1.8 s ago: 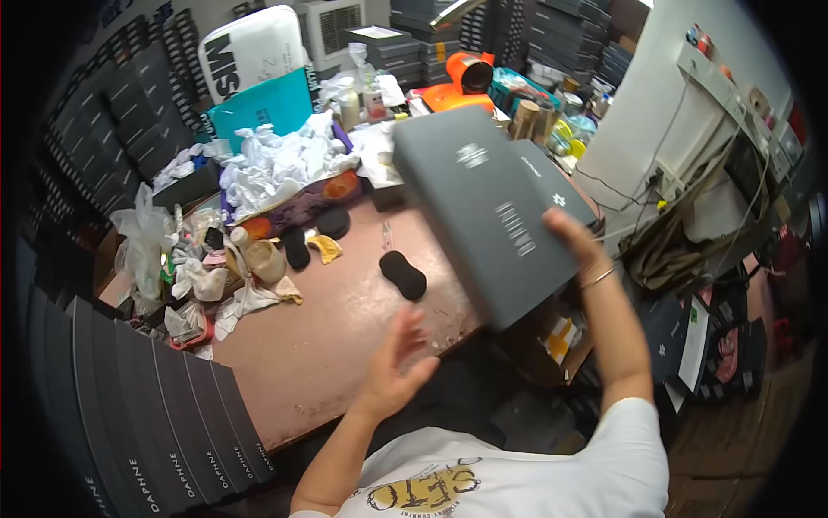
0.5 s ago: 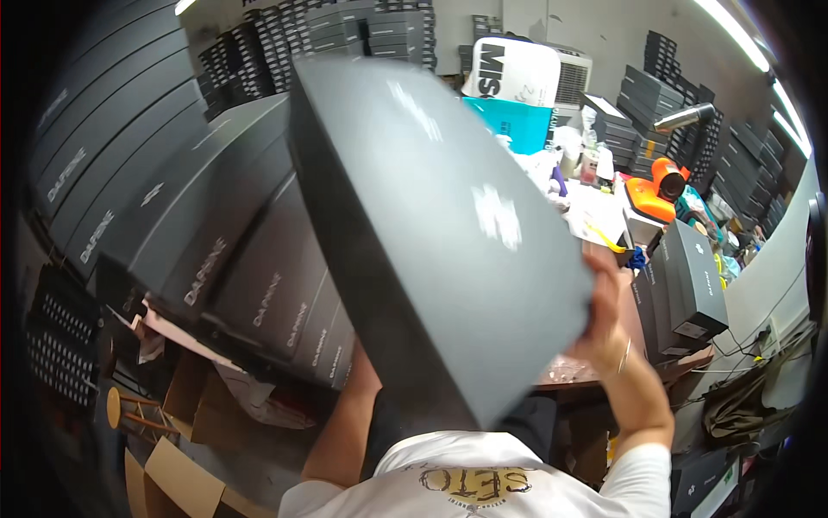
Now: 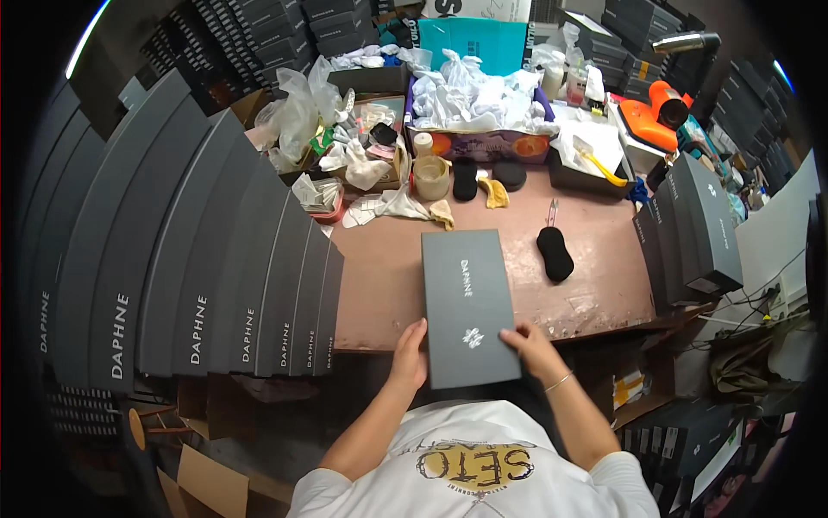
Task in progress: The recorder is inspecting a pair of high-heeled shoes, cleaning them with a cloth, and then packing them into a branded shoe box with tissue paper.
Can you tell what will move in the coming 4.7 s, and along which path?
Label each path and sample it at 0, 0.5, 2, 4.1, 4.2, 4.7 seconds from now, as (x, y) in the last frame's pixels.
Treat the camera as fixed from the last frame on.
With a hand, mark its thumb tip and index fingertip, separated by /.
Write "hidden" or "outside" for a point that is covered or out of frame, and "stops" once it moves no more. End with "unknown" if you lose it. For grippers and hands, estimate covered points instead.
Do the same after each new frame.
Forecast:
gray shoe box lid: (468, 307) (376, 285) (372, 313) stops
black high-heeled shoe: hidden hidden (529, 294) (504, 295) (470, 323) (427, 340)
white tissue shoe bag: hidden (488, 307) (529, 292) (357, 251) (363, 269) (363, 269)
crumpled white paper ball: hidden hidden hidden (507, 301) (470, 330) (448, 338)
left hand: (422, 321)/(430, 319) (350, 302)/(345, 284) (464, 324)/(465, 290) (395, 314)/(383, 283) (446, 318)/(456, 299) (425, 371)/(426, 336)
right hand: (502, 332)/(504, 330) (411, 371)/(403, 337) (541, 337)/(546, 321) (557, 271)/(559, 261) (502, 286)/(502, 272) (462, 345)/(462, 314)

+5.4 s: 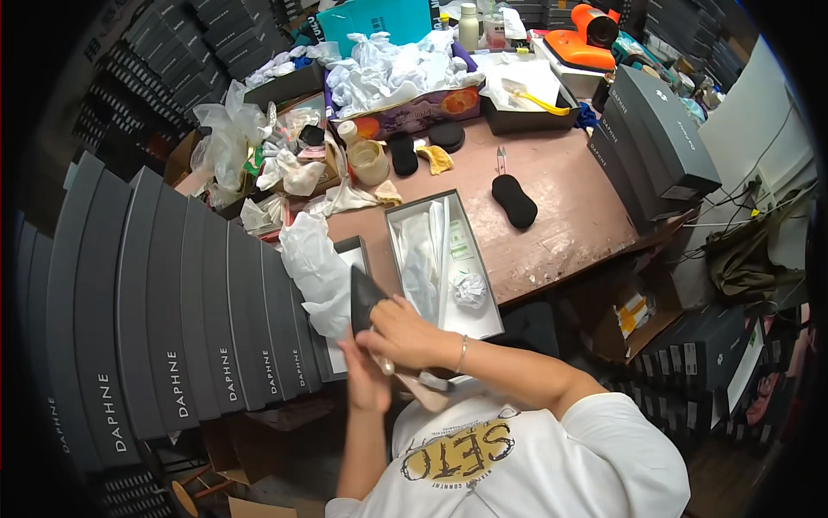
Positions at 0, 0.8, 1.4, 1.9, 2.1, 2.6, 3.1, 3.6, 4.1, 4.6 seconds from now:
black high-heeled shoe: (388, 334) (397, 348) (395, 344) (393, 338) (389, 343) (391, 336) (380, 326) (370, 308) (358, 319) (388, 321)
left hand: (336, 342)/(359, 314) (352, 300)/(367, 285) (343, 298)/(362, 288) (346, 294)/(358, 280) (350, 297)/(363, 282) (342, 291)/(358, 281) (345, 304)/(365, 294) (314, 294)/(341, 281) (301, 310)/(335, 284) (320, 325)/(345, 313)
right hand: (365, 348)/(369, 340) (425, 356)/(399, 331) (357, 341)/(372, 321) (364, 336)/(367, 307) (387, 373)/(391, 344) (367, 355)/(383, 338) (362, 349)/(379, 329) (444, 361)/(432, 313) (427, 339)/(406, 339) (474, 290)/(436, 315)

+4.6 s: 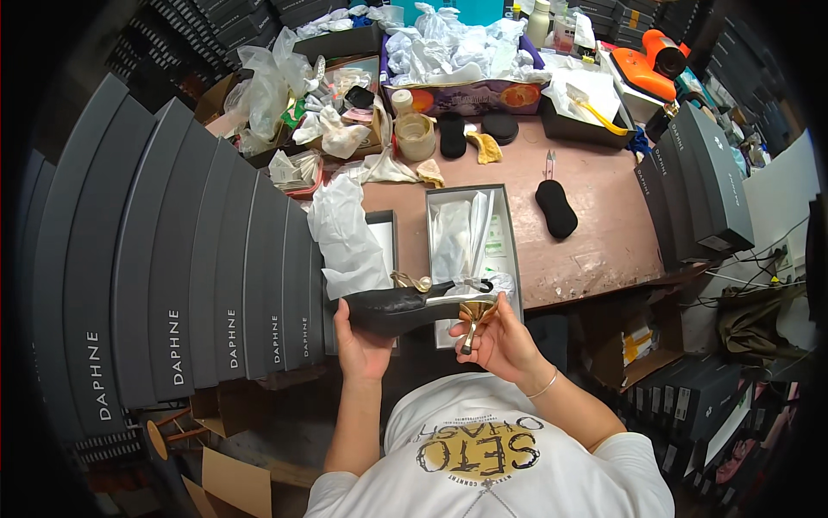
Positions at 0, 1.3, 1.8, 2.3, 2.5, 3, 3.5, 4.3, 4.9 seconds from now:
black high-heeled shoe: (411, 308) (392, 319) (376, 300) (381, 302) (386, 301) (391, 299) (388, 299) (375, 284) (356, 271)
left hand: (338, 300)/(366, 290) (313, 320)/(347, 298) (384, 303)/(400, 280) (385, 313)/(410, 280) (397, 311)/(415, 286) (406, 312)/(418, 285) (392, 305)/(415, 287) (372, 291)/(391, 273) (355, 281)/(377, 257)
right hand: (505, 292)/(463, 311) (475, 303)/(460, 329) (466, 329)/(455, 365) (439, 377)/(455, 337) (428, 375)/(443, 317) (442, 331)/(440, 341) (442, 359)/(443, 314) (411, 165)/(410, 163) (408, 182)/(411, 185)

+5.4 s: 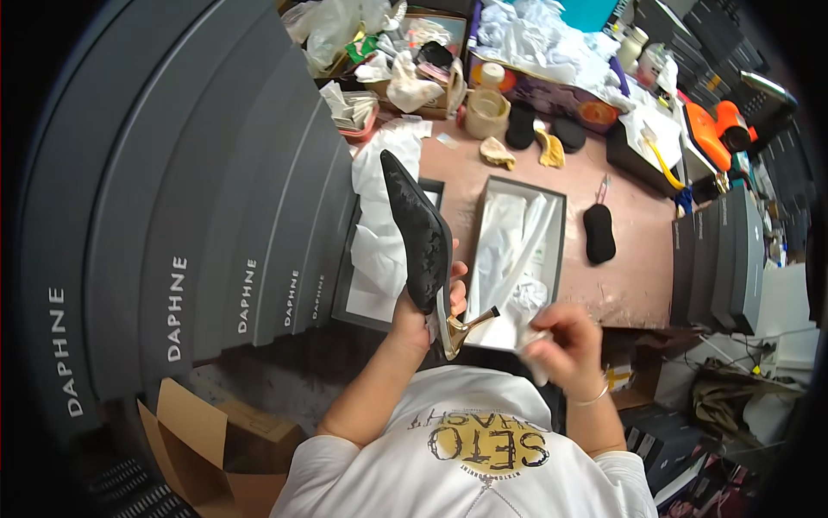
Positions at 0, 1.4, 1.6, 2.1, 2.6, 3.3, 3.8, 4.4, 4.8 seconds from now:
black high-heeled shoe: (426, 253) (459, 289) (457, 284) (457, 282) (452, 280) (458, 279) (482, 279) (472, 304) (452, 290)
crumpled white paper ball: (529, 297) (529, 297) (529, 297) (529, 297) (529, 297) (529, 297) (504, 284) (463, 285) (437, 250)
white cleaning cloth: (534, 350) (475, 364) (474, 343) (471, 342) (493, 362) (551, 151) (553, 159) stops
left hand: (424, 269)/(453, 243) (446, 288)/(461, 272) (445, 286)/(459, 273) (439, 290)/(461, 274) (433, 291)/(456, 273) (408, 293)/(438, 285) (464, 315)/(425, 261) (456, 335)/(431, 290) (421, 303)/(406, 270)
right hand: (523, 348)/(536, 326) (460, 384)/(455, 373) (462, 364)/(456, 350) (460, 360)/(451, 344) (460, 406)/(444, 397) (537, 191)/(545, 187) (503, 306)/(515, 266) (456, 303)/(455, 274) (439, 279)/(473, 207)

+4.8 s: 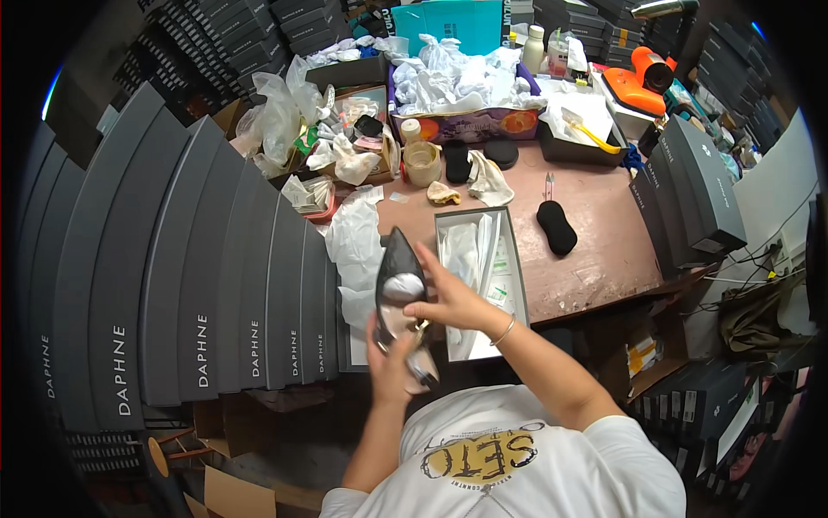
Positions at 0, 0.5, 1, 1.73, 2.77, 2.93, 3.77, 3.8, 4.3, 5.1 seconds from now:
black high-heeled shoe: (402, 308) (373, 292) (371, 278) hidden (385, 263) stops
black high-heeled shoe: hidden (477, 283) (485, 269) (431, 284) (530, 269) (550, 260) (479, 316) (473, 312) (450, 312) (456, 305)
white tissue shoe bag: (461, 259) (467, 279) (478, 265) (441, 272) (455, 246) (365, 232) (493, 318) stops
crumpled white paper ball: (404, 287) (383, 269) (367, 255) hidden hidden hidden (382, 255) stops
crumpled white paper ball: hidden hidden hidden hidden hidden (552, 254) (482, 313) (473, 308) (487, 270) hidden
left hand: (403, 335)/(387, 312) (366, 314)/(401, 296) (347, 288)/(361, 280) (347, 244)/(381, 219) (374, 237)/(377, 223) (290, 256)/(289, 235) (467, 309)/(486, 310) (462, 308)/(480, 306) (440, 326)/(454, 306) (421, 312)/(443, 291)
right hand: (411, 310)/(422, 244) (469, 313)/(495, 266) (486, 300)/(503, 258) (434, 368)/(425, 359) (600, 285)/(573, 281) (603, 269)/(580, 271) (486, 256)/(500, 250) (480, 259)/(495, 240) (493, 283)/(486, 264) (437, 302)/(444, 299)

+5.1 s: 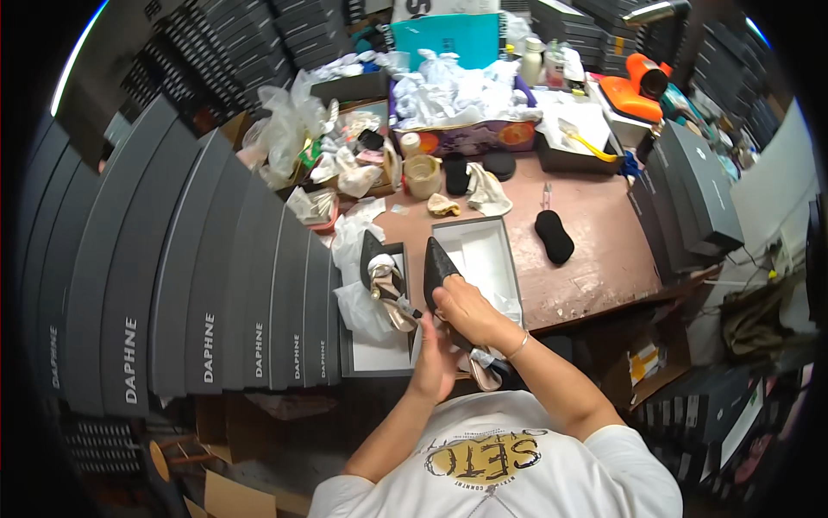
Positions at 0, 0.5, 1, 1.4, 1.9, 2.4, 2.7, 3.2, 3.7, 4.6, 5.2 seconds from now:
black high-heeled shoe: (454, 311) (427, 333) (420, 346) (436, 356) (429, 332) (389, 329) (426, 320) (446, 313) (454, 310) (431, 318) (440, 319)
crumpled white paper ball: hidden hidden hidden hidden hidden hidden (473, 254) (442, 303) (451, 291) hidden hidden
left hand: (420, 317)/(443, 298) (391, 286)/(401, 283) (383, 304)/(398, 292) (408, 310)/(419, 297) (393, 312)/(420, 307) (382, 338)/(417, 331) (433, 344)/(447, 325) (456, 338)/(460, 315) (448, 334)/(479, 331) (421, 326)/(465, 305) (395, 316)/(452, 314)
right hand: (436, 307)/(443, 306) (397, 350)/(415, 330) (419, 404)/(417, 350) (409, 377)/(427, 357) (394, 343)/(414, 328) (453, 292)/(448, 266) (476, 263)/(480, 242) (457, 328)/(445, 308) (451, 300)/(460, 237) (460, 394)/(455, 378) (476, 371)/(476, 358)

